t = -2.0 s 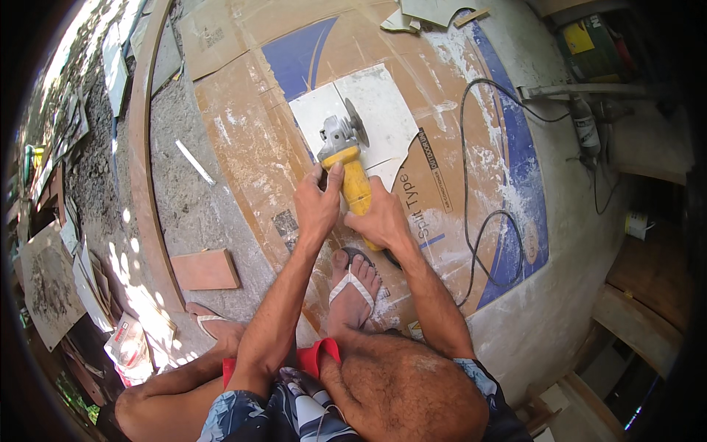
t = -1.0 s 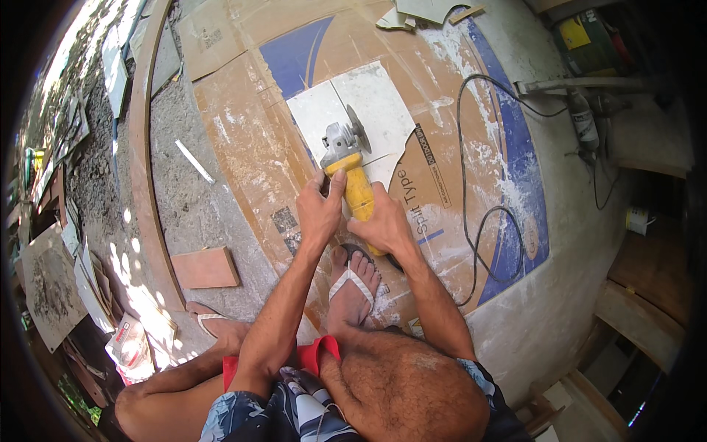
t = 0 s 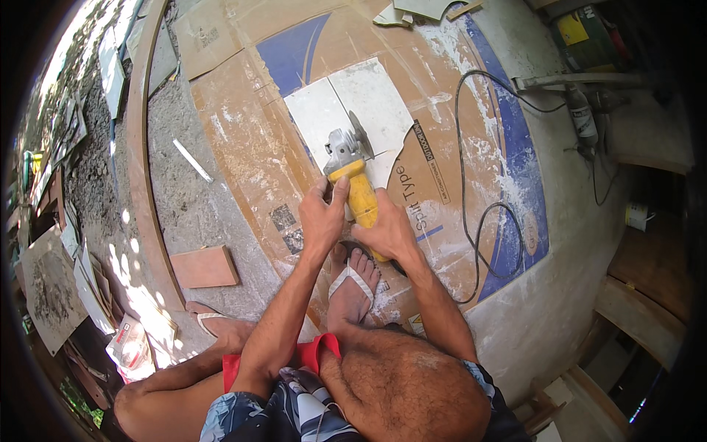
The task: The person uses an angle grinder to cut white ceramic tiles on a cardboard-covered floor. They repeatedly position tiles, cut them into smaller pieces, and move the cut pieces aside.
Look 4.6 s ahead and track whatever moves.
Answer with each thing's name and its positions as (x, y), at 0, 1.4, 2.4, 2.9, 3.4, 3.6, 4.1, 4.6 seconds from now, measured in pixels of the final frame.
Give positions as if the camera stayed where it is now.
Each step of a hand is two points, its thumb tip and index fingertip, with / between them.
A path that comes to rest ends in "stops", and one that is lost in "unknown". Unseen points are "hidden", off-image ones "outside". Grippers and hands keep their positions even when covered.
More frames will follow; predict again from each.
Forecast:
yellow angle grinder: (356, 182) (362, 196) (415, 180) (451, 164) (456, 165) stops
small rectangular white tile piece: (315, 115) (315, 115) (315, 115) (321, 129) (297, 144) (298, 152) (308, 153) (261, 143)
left hand: (344, 178)/(338, 187) (351, 196)/(348, 195) (402, 221)/(389, 198) (322, 106)/(295, 96) (296, 111)/(286, 127) (280, 122)/(279, 137) (277, 128)/(278, 139) (260, 188)/(262, 197)
right hand: (356, 227)/(374, 205) (362, 245)/(379, 218) (398, 220)/(421, 203) (430, 200)/(457, 190) stops

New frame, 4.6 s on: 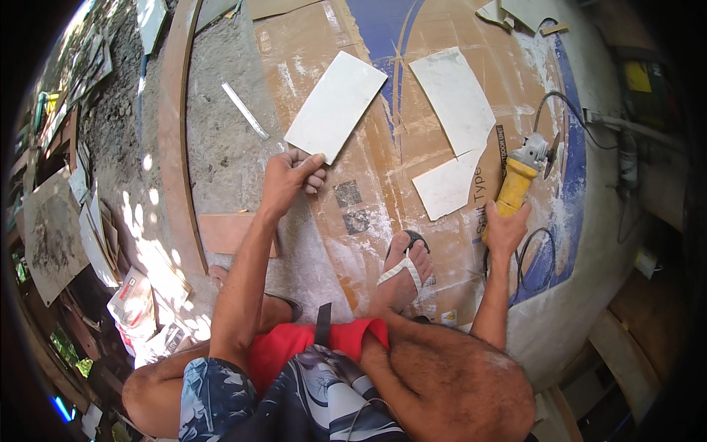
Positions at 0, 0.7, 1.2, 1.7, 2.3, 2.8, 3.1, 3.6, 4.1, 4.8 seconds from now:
yellow angle grinder: (519, 177) (521, 178) (521, 180) (520, 179) (522, 176) (527, 173) (533, 171) (526, 172) (516, 186) (511, 191)
small rectangular white tile piece: (336, 107) (344, 111) (348, 101) (329, 111) (292, 115) (169, 202) (165, 272) (162, 286) stops
L-shaped white tile offcut: (462, 112) (469, 102) (475, 78) (475, 78) (475, 78) (475, 78) (475, 78) (475, 78) (473, 85) (517, 1)
left hand: (322, 155)/(320, 165) (449, 213)/(442, 167) (367, 128)/(323, 97) (332, 110)/(321, 102) (305, 119)/(293, 100) (192, 221)/(156, 213) (174, 277)/(169, 288) (197, 200)/(168, 201) (487, 187)/(476, 133) (507, 83)/(527, 46)
right hand: (491, 203)/(517, 202) (492, 202)/(517, 204) (490, 202)/(515, 205) (492, 203)/(517, 202) (495, 197)/(518, 197) (500, 193)/(522, 193) (505, 191)/(524, 191) (502, 194)/(520, 195) (486, 201)/(511, 206) (481, 204)/(503, 210)

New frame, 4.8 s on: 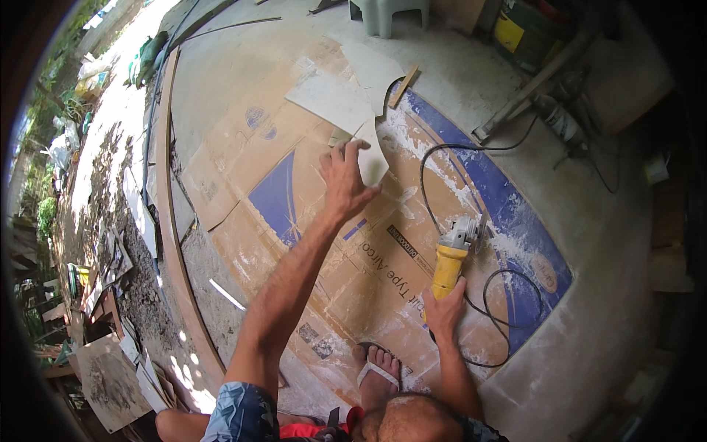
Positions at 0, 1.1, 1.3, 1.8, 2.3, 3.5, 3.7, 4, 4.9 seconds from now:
yellow angle grinder: (451, 259) (400, 242) (373, 232) hidden hidden (449, 245) (432, 258) (316, 283) (314, 248)
large white tile with pencil lines: (154, 402) (154, 402) (154, 402) (160, 401) (152, 406) (304, 259) (312, 248) stops
left hand: (376, 186)/(365, 145) (224, 388)/(213, 380) (188, 393)/(189, 397) (192, 408)/(189, 413) (169, 418)/(170, 417) (241, 254)/(248, 253) (269, 251)/(261, 246) (303, 293)/(318, 283) (283, 248)/(310, 241)
right hand: (425, 288)/(455, 278) (350, 291)/(363, 260) (316, 305)/(324, 274) (318, 304)/(329, 277) (347, 287)/(365, 261) (433, 280)/(450, 263) (417, 302)/(432, 276) (325, 326)/(335, 291) (331, 287)/(338, 257)

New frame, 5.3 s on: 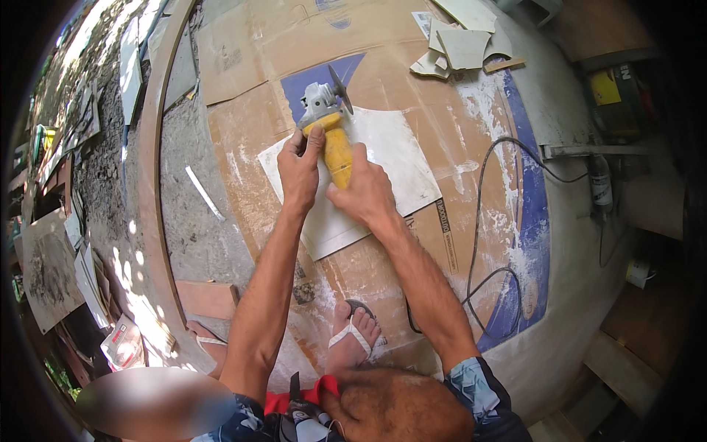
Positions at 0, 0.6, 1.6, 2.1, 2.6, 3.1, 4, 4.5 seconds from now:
yellow angle grinder: (331, 135) (332, 133) (332, 136) (332, 133) (334, 134) (335, 137) (340, 147) (343, 151)
left hand: (319, 126)/(322, 129) (320, 126)/(324, 130) (320, 128)/(322, 133) (320, 125)/(322, 132) (322, 127)/(323, 133) (324, 129)/(323, 134) (329, 138)/(328, 150) (331, 144)/(328, 153)
right hand: (334, 188)/(355, 162) (336, 187)/(355, 161) (333, 192)/(355, 164) (334, 188)/(355, 162) (334, 190)/(356, 163) (337, 192)/(358, 166) (343, 201)/(364, 174) (346, 205)/(367, 179)

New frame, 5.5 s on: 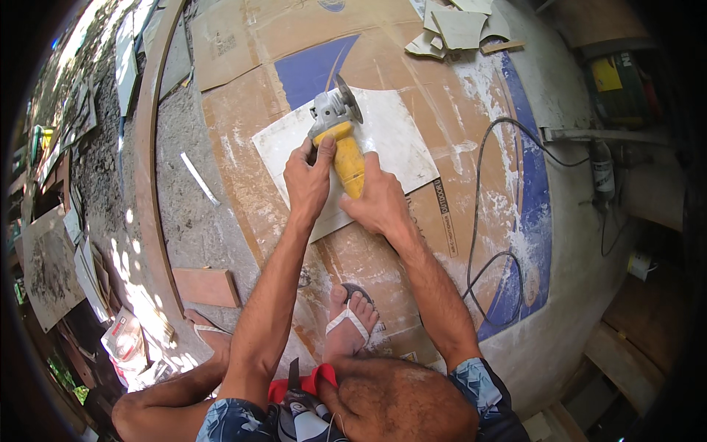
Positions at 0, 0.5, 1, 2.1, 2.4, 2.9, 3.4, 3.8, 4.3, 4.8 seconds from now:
yellow angle grinder: (342, 145) (345, 151) (349, 157) (354, 166) (354, 166) (355, 167) (356, 171) (358, 176) (360, 180) (363, 185)
left hand: (329, 138)/(326, 144) (334, 142)/(327, 159) (337, 150)/(328, 161) (344, 159)/(333, 166) (342, 160)/(332, 164) (344, 160)/(332, 171) (345, 166)/(334, 170) (349, 170)/(336, 175) (350, 175)/(336, 179) (354, 181)/(339, 185)
right hand: (346, 197)/(368, 170) (350, 203)/(371, 176) (353, 209)/(374, 183) (358, 218)/(378, 190) (358, 218)/(379, 190) (357, 218)/(378, 190) (361, 223)/(381, 194) (363, 226)/(382, 197) (366, 229)/(384, 201) (368, 236)/(387, 207)

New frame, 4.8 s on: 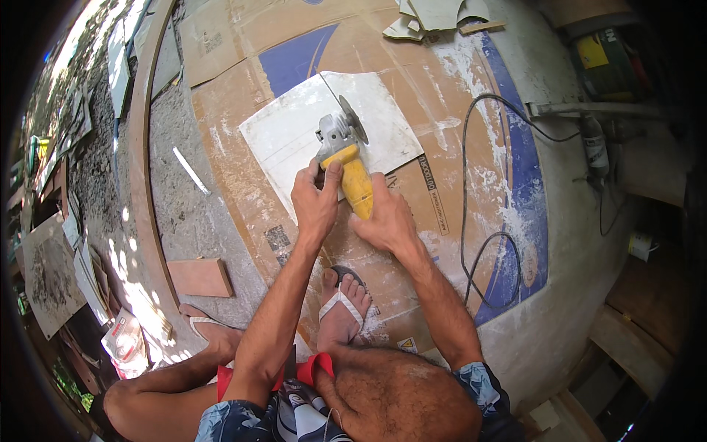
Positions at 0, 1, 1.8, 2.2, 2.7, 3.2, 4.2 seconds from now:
yellow angle grinder: (349, 167) (355, 176) (359, 185) (362, 190) (366, 196) (370, 203) (461, 238)
left hand: (338, 162)/(326, 169) (342, 172)/(330, 176) (347, 181)/(331, 180) (351, 186)/(335, 183) (356, 193)/(338, 189) (360, 199)/(341, 195) (399, 179)/(392, 135)
right hand: (356, 216)/(374, 188) (361, 225)/(380, 196) (366, 233)/(384, 204) (368, 238)/(386, 209) (372, 243)/(390, 214) (377, 250)/(393, 219) (431, 276)/(458, 258)

